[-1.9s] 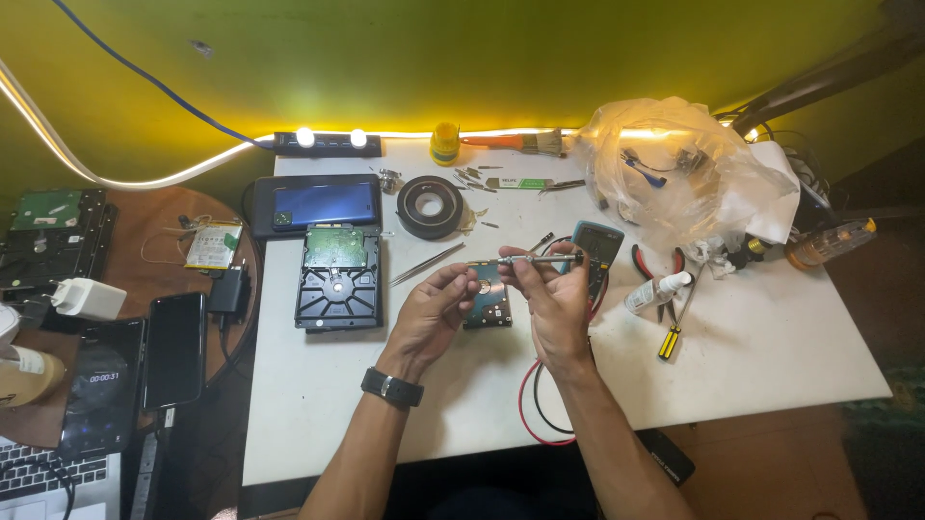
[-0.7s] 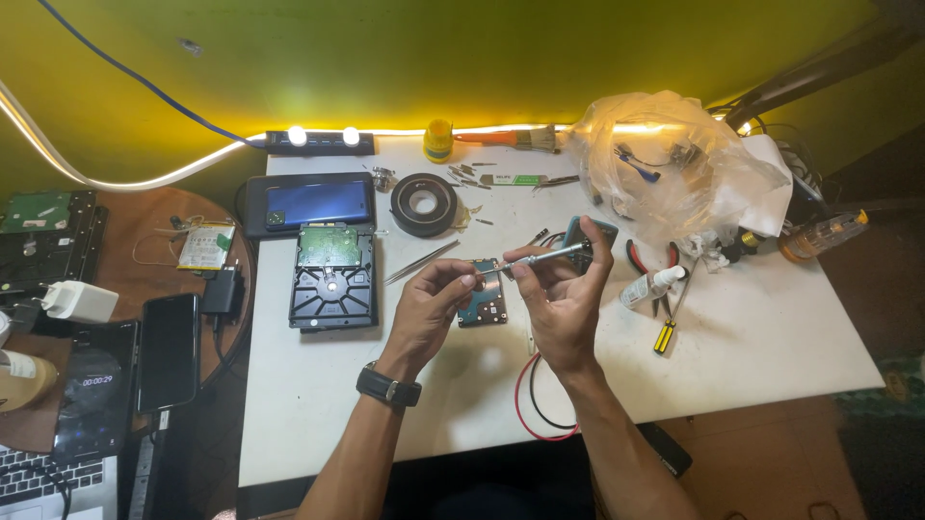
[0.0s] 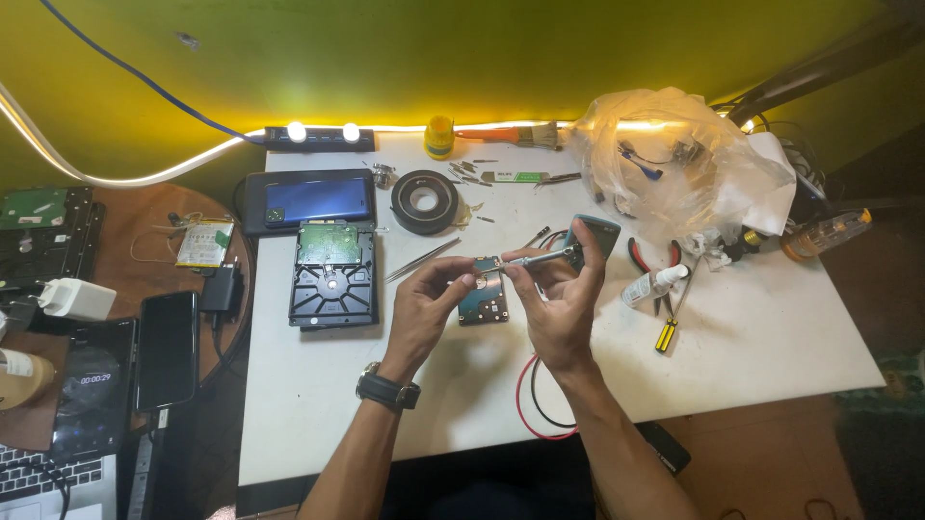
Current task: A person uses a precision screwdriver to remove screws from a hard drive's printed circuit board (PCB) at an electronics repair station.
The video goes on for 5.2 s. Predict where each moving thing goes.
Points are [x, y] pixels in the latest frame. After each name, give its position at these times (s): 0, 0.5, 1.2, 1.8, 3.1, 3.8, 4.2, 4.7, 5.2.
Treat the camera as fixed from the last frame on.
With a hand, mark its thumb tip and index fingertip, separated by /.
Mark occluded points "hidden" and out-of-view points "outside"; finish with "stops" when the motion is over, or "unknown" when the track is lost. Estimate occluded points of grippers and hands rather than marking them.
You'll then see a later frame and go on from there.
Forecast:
silver precision screwdriver: [532, 260] [497, 245] [470, 243] [457, 249] [463, 240] [457, 239] [460, 240] [458, 240] [484, 243]
left hand: [472, 278]/[470, 261] [452, 289]/[454, 273] stops
right hand: [510, 269]/[578, 219] [484, 256]/[516, 207] [464, 252]/[478, 205] [449, 252]/[451, 215] [452, 249]/[458, 209] [446, 250]/[450, 208] [447, 248]/[458, 210] [446, 250]/[448, 211] [468, 253]/[495, 207]

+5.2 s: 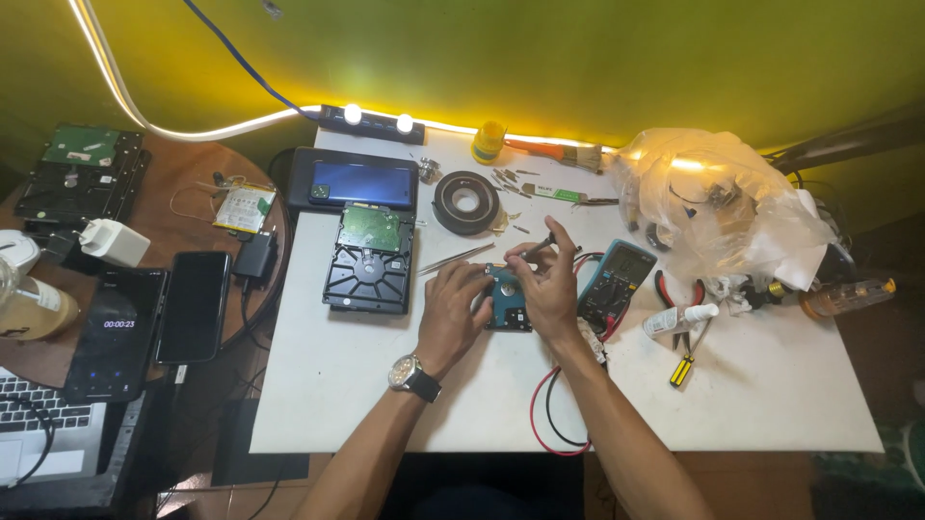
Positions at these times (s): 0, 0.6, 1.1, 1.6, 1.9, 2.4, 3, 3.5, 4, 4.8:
silver precision screwdriver: [529, 251] [536, 262] [535, 261] [534, 261] [529, 260] [529, 260] [525, 261] [525, 261] [516, 262] [507, 262]
right hand: [511, 258]/[546, 218] [523, 264]/[573, 228] [521, 263]/[565, 226] [517, 262]/[558, 224] [514, 265]/[551, 224] [512, 266]/[549, 225] [510, 268]/[545, 226] [510, 268]/[542, 228] [505, 270]/[530, 230] [502, 272]/[515, 228]

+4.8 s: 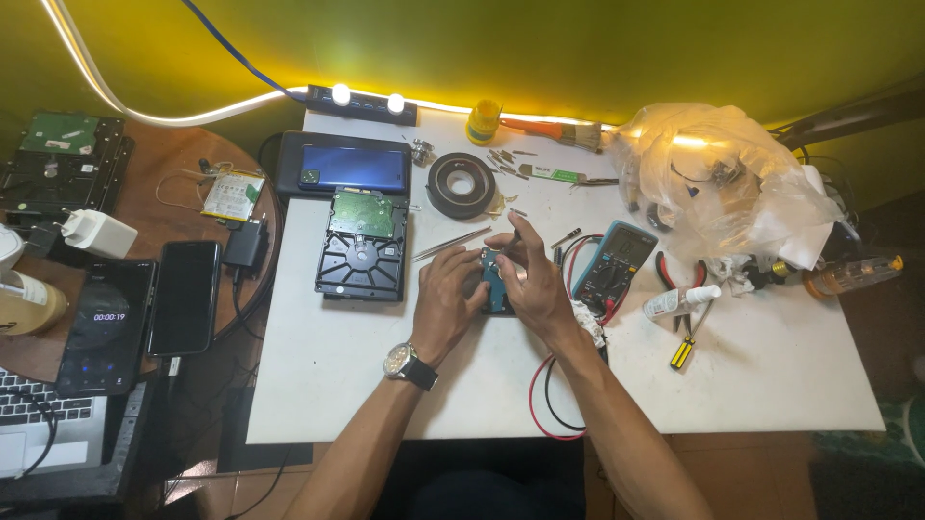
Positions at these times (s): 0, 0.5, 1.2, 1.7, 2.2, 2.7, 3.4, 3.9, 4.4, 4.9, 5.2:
silver precision screwdriver: [503, 247] [502, 242] [501, 246] [500, 247] [500, 249] [495, 247] [497, 247] [524, 247] [552, 290] stops
left hand: [487, 281]/[483, 269] [488, 283]/[483, 266] [489, 283]/[483, 267] [487, 282]/[482, 266] [487, 282]/[483, 266] [486, 285]/[487, 268] [487, 285]/[488, 266] [476, 295]/[487, 265] [486, 312]/[489, 295] stops
right hand: [498, 257]/[510, 211] [497, 257]/[505, 212] [487, 252]/[502, 216] [490, 253]/[510, 219] [489, 255]/[510, 221] [488, 257]/[494, 219] [491, 257]/[502, 220] [510, 255]/[538, 209] [535, 293]/[603, 264] [532, 297]/[584, 269] [530, 298]/[582, 270]

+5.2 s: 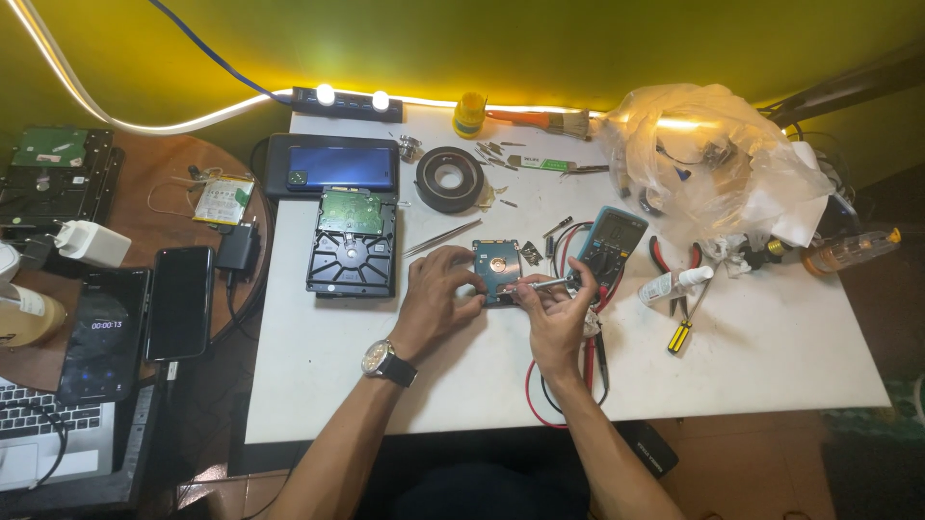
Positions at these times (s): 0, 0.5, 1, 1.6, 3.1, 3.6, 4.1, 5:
silver precision screwdriver: [541, 285] [538, 285] [538, 285] [496, 277] stops
left hand: [482, 300]/[480, 294] [482, 300]/[480, 294] [483, 299]/[481, 293] [485, 300]/[483, 293] [483, 299]/[483, 293] [482, 300]/[482, 292] [483, 299]/[484, 292] [482, 301]/[487, 274]
right hand: [523, 288]/[574, 258] [522, 287]/[571, 258] [521, 288]/[571, 258] [490, 291]/[499, 249] [492, 287]/[508, 253] [493, 281]/[506, 242] [494, 282]/[505, 240] [494, 288]/[493, 257]

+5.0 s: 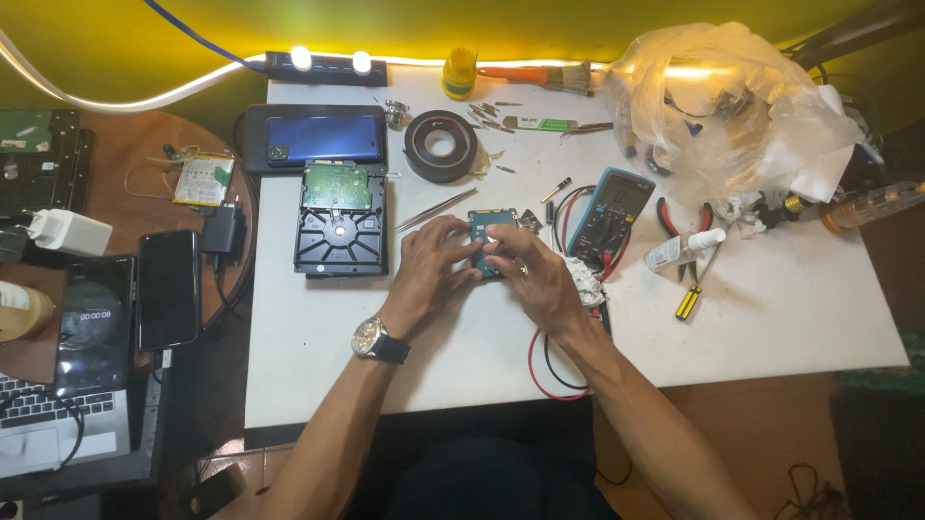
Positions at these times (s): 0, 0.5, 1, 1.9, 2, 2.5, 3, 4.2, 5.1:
silver precision screwdriver: [491, 247] [494, 248] [543, 230] [592, 245] [592, 246] [563, 236] [555, 226] [550, 208] [542, 207]
left hand: [478, 275]/[483, 247] [480, 276]/[482, 246] [482, 275]/[481, 251] [546, 261]/[542, 262] [544, 261]/[535, 265] [495, 258]/[490, 250] [498, 265]/[498, 242] stops
right hand: [490, 261]/[487, 229] [490, 263]/[495, 230] [531, 239]/[570, 189] [592, 242]/[645, 210] [591, 244]/[643, 211] [556, 241]/[595, 201] [546, 233]/[583, 193] [542, 207]/[590, 174] [533, 212]/[572, 172]

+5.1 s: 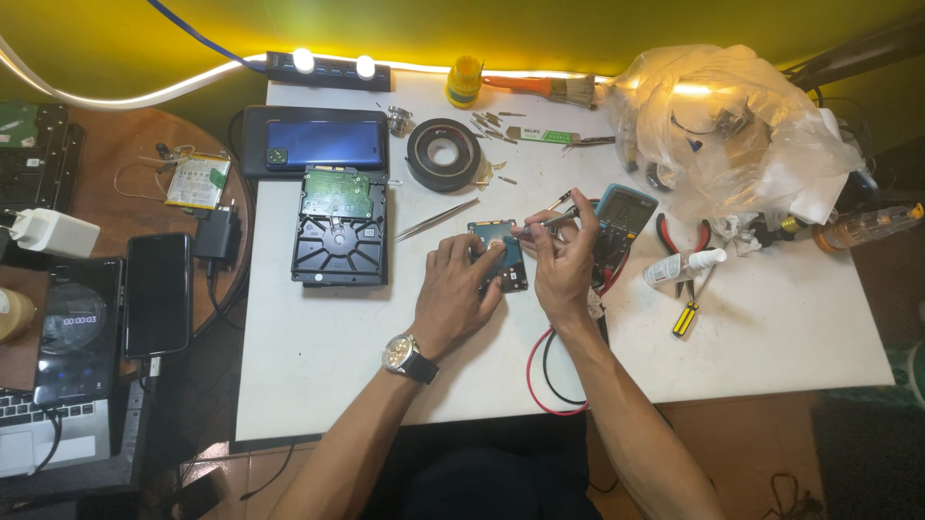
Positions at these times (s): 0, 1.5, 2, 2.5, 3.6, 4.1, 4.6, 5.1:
silver precision screwdriver: [546, 222] [521, 226] [519, 223] [514, 222] stops
left hand: [497, 280]/[501, 250] [497, 280]/[494, 246] [497, 280]/[491, 245] [499, 283]/[488, 242] [486, 297]/[486, 260] stops
right hand: [536, 227]/[577, 189] [513, 235]/[527, 190] [508, 229]/[523, 183] [505, 232]/[518, 187] [508, 225]/[514, 182] [504, 231]/[517, 194] [505, 229]/[523, 193] [507, 230]/[511, 188]

